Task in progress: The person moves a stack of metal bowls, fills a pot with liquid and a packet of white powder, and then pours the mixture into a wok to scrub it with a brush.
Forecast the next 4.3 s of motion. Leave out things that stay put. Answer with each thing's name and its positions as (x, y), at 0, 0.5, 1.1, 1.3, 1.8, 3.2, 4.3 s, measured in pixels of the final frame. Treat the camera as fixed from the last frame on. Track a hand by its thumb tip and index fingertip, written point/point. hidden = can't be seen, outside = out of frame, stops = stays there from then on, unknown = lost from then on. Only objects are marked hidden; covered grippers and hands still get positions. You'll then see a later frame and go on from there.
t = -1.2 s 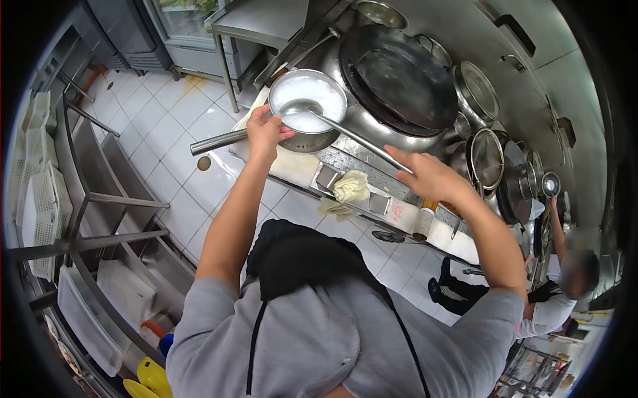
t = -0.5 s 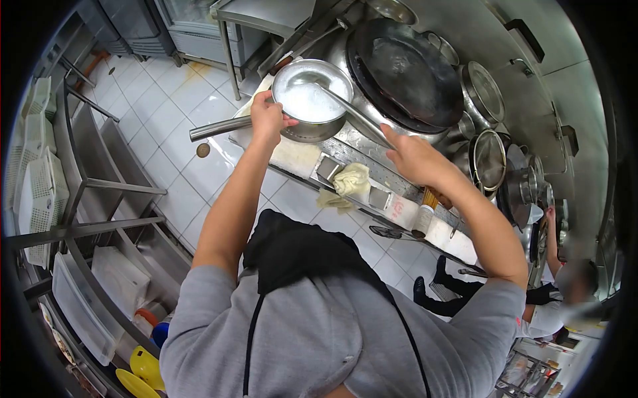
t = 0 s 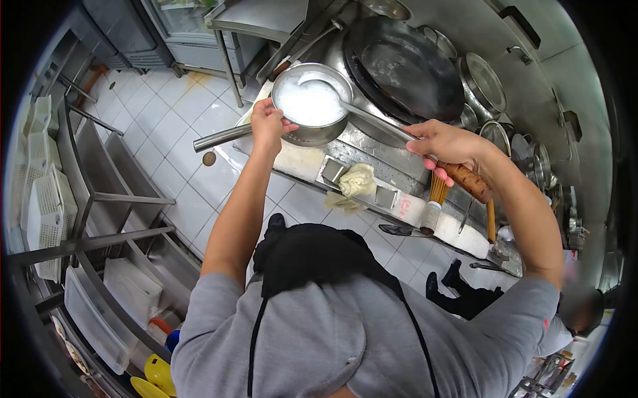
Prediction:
long metal ladle with wooden handle: (383, 125) (368, 142) (382, 128) (385, 131) (369, 151) (378, 151) (433, 197)
left hand: (281, 113)/(276, 101) (282, 112)/(276, 102) (285, 113)/(276, 99) (284, 112)/(275, 98) (282, 113)/(274, 99) (241, 224)/(238, 221) (283, 165)/(285, 165)
right hand: (411, 148)/(402, 137) (392, 168)/(383, 137) (403, 151)/(397, 134) (404, 148)/(397, 146) (387, 159)/(366, 157) (394, 191)/(390, 161) (405, 223)/(427, 214)

